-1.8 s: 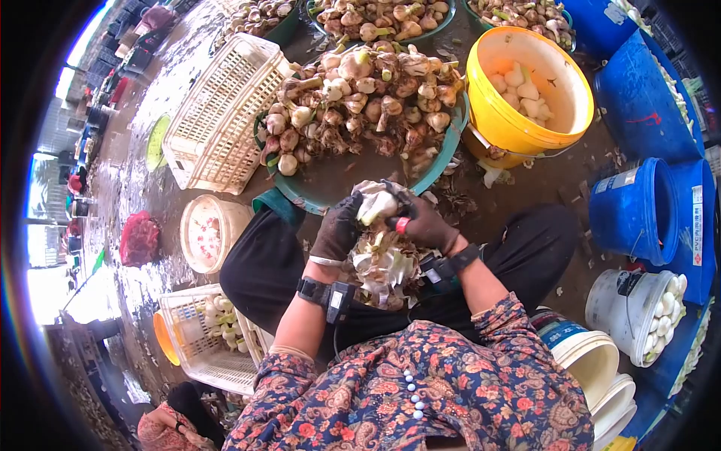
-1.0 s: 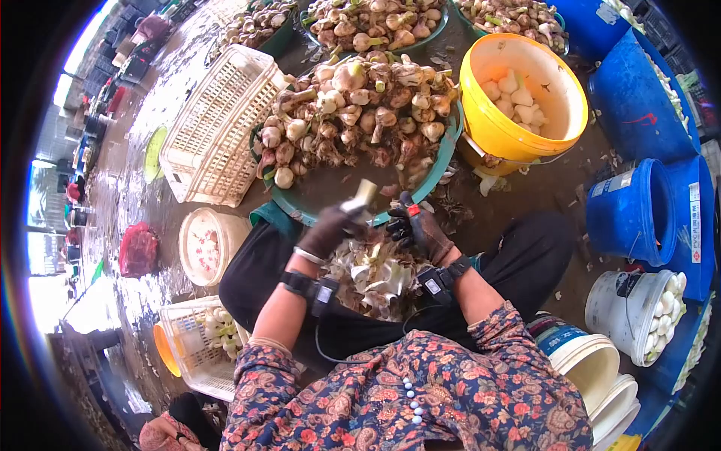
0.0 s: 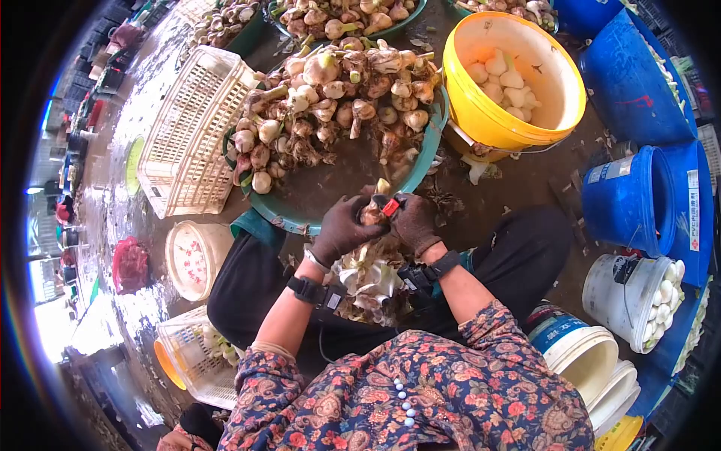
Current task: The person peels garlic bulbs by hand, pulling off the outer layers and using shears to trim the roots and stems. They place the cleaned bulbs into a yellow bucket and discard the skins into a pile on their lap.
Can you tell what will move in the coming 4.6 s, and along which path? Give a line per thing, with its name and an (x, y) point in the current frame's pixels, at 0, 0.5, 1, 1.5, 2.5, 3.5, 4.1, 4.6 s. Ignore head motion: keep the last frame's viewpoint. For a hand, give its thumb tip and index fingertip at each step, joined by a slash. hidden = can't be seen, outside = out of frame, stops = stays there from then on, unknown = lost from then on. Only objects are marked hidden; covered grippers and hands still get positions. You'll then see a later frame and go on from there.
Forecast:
small garlic shears: (386, 207) (393, 218) (393, 216) (390, 214) (378, 233) (388, 240) (398, 222) (393, 220)
garlic bulb: (374, 209) (366, 221) (364, 213) (383, 229) (363, 239) (362, 240) (369, 222) (364, 223)
left hand: (388, 226)/(375, 201) (375, 241)/(363, 221) (366, 230)/(366, 216) (370, 242)/(368, 224) (346, 227)/(352, 227) (347, 241)/(348, 225) (342, 236)/(330, 220) (347, 234)/(344, 232)
right hand: (383, 199)/(392, 207) (387, 207)/(385, 223) (392, 207)/(380, 222) (375, 235)/(371, 200) (368, 230)/(360, 217) (370, 244)/(356, 219) (390, 210)/(362, 210) (382, 208)/(357, 213)

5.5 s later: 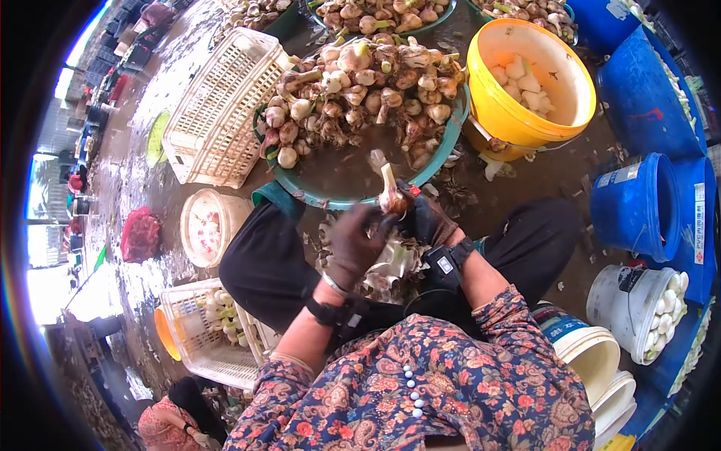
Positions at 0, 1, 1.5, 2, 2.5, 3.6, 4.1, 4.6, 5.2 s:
small garlic shears: (410, 192) (401, 198) (408, 203) (408, 228) (402, 232) (391, 216) (396, 207) (409, 209) (395, 209)
garlic bulb: (391, 197) (379, 200) (376, 204) (373, 236) (382, 230) (374, 222) (371, 210) (379, 214) (372, 213)
left hand: (394, 220)/(383, 212) (372, 200)/(373, 195) (340, 191)/(347, 186) (336, 188)/(334, 186) (364, 206)/(361, 203) (366, 217)/(364, 211) (353, 195)/(354, 201) (355, 205)/(345, 197) (359, 209)/(350, 196)
right hand: (394, 198)/(384, 195) (392, 189)/(374, 199) (386, 223)/(377, 202) (386, 228)/(368, 220) (383, 233)/(371, 219) (379, 233)/(367, 220) (390, 198)/(380, 221) (399, 202)/(377, 222) (383, 201)/(378, 221)

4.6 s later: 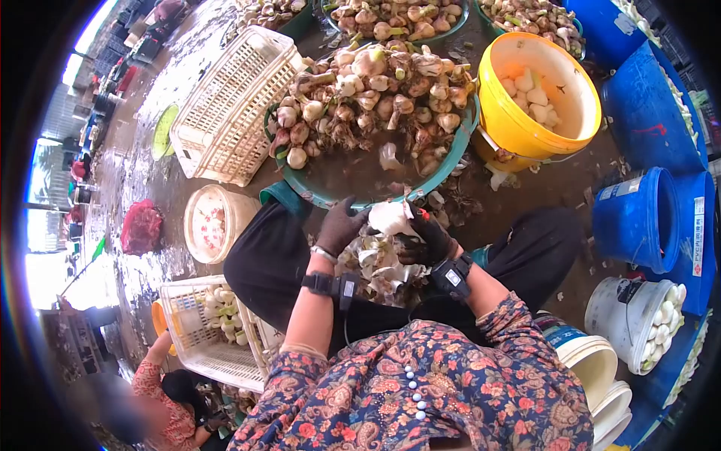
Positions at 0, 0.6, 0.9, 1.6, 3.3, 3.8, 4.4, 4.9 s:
small garlic shears: (419, 214) (405, 213) (407, 208) (405, 200) (395, 229) (431, 197) hidden hidden
garlic bulb: (389, 218) (383, 216) (371, 196) hidden hidden hidden hidden hidden
garlic bulb: hidden hidden hidden hidden (380, 212) (409, 207) hidden hidden
left hand: (364, 208)/(354, 200) (368, 212)/(360, 199) (368, 201)/(369, 179) (316, 159)/(300, 157) (366, 210)/(373, 208) (351, 235)/(341, 226) (338, 173)/(333, 155) (232, 241)/(234, 240)
right hand: (409, 207)/(387, 226) (394, 204)/(388, 224) (393, 204)/(379, 224) (397, 191)/(391, 208) (388, 225)/(388, 206) (411, 209)/(411, 201) (398, 214)/(395, 218) (326, 244)/(328, 235)

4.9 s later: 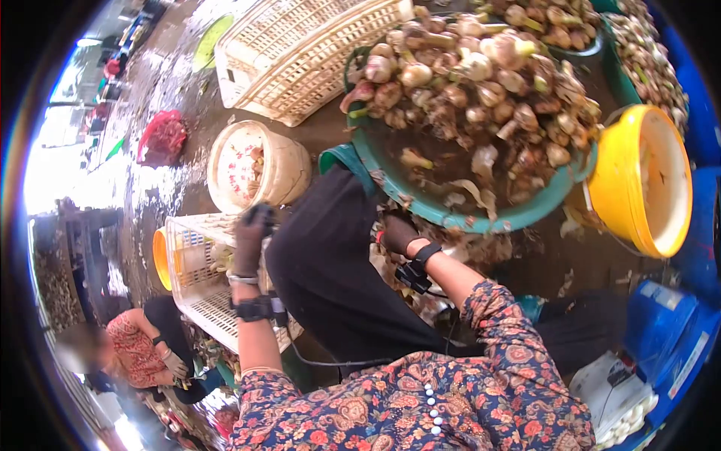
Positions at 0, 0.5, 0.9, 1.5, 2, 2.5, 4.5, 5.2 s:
small garlic shears: hidden hidden (405, 225) (546, 292) (579, 246) (509, 245) (525, 234) (512, 232)
garlic bulb: hidden hidden (232, 185) (510, 288) (695, 155) hidden hidden hidden
garlic bulb: (415, 159) (415, 159) (415, 159) (415, 159) (445, 190) (475, 223) (319, 29) hidden
left hand: (268, 209)/(270, 206) (337, 211)/(334, 216) (213, 180)/(227, 167) (451, 284)/(452, 260) (432, 177)/(425, 155) (506, 265)/(509, 231) (367, 96)/(403, 85) (448, 191)/(447, 186)
right hand: (379, 236)/(383, 224) (386, 251)/(387, 242) (403, 233)/(406, 213) (542, 289)/(526, 271) (595, 230)/(564, 224) (510, 238)/(510, 242) (529, 223)/(505, 229) (515, 222)/(500, 231)

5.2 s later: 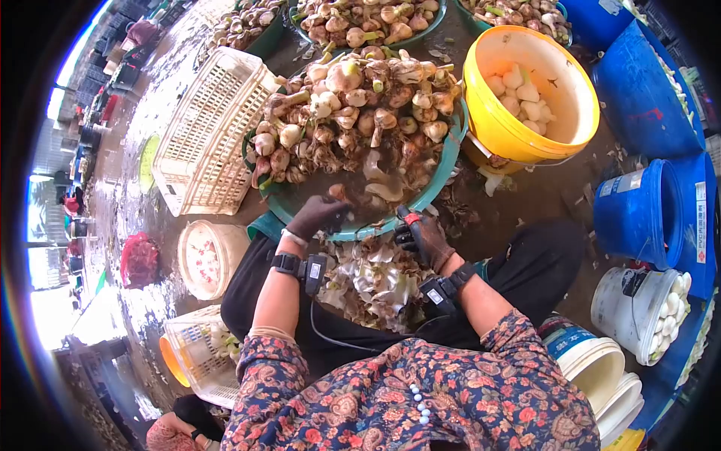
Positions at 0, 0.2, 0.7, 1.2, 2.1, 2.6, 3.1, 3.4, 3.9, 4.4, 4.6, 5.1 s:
small garlic shears: (407, 215) (406, 220) (404, 216) (417, 223) (411, 227) (423, 229) (418, 260) (402, 259) (438, 217) (431, 215) (424, 212) (424, 211)
garlic bulb: (338, 193) (350, 199) (385, 218) (387, 222) (406, 239) (410, 242) (401, 240) (388, 230) (412, 222) (305, 166) (172, 114) hidden
left hand: (342, 211)/(342, 207) (343, 200)/(338, 187) (400, 230)/(392, 209) (397, 233)/(392, 223) (395, 233)/(395, 229) (393, 229)/(390, 215) (387, 231)/(390, 229) (385, 225)/(388, 226) (382, 276)/(377, 247) (334, 188)/(325, 174) (338, 136)/(328, 133) (387, 202)/(382, 206)
right hand: (402, 206)/(398, 220) (401, 211)/(396, 226) (399, 208)/(405, 219) (411, 212)/(404, 229) (405, 242)/(399, 229) (414, 231)/(403, 244) (405, 260)/(399, 229) (397, 256)/(396, 239) (433, 212)/(422, 219) (426, 207)/(420, 215) (420, 203)/(413, 212) (418, 203)/(416, 216)

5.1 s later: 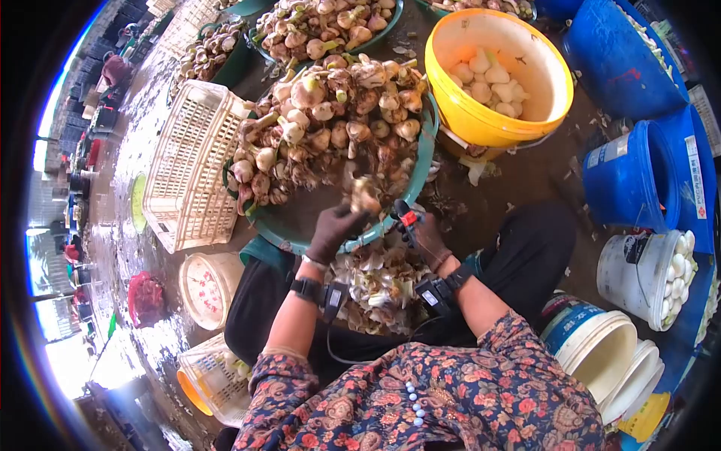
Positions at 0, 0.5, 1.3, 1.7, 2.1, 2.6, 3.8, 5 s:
small garlic shears: (404, 214) (400, 231) (399, 229) (406, 230) (392, 243) (399, 238) (428, 211) (416, 213)
garlic bulb: (363, 197) (387, 230) (388, 235) (388, 237) (375, 242) (379, 244) (408, 217) (184, 171)
left hand: (366, 212)/(363, 215) (397, 253)/(385, 232) (400, 250)/(392, 245) (376, 239)/(380, 236) (395, 258)/(382, 246) (389, 265)/(384, 253) (385, 321)/(386, 306) (222, 198)/(232, 171)
right hand: (397, 207)/(398, 221) (394, 225)/(393, 223) (392, 229)/(401, 227) (396, 227)/(387, 222) (384, 243)/(395, 231) (391, 234)/(384, 243) (417, 202)/(408, 211) (414, 201)/(404, 223)

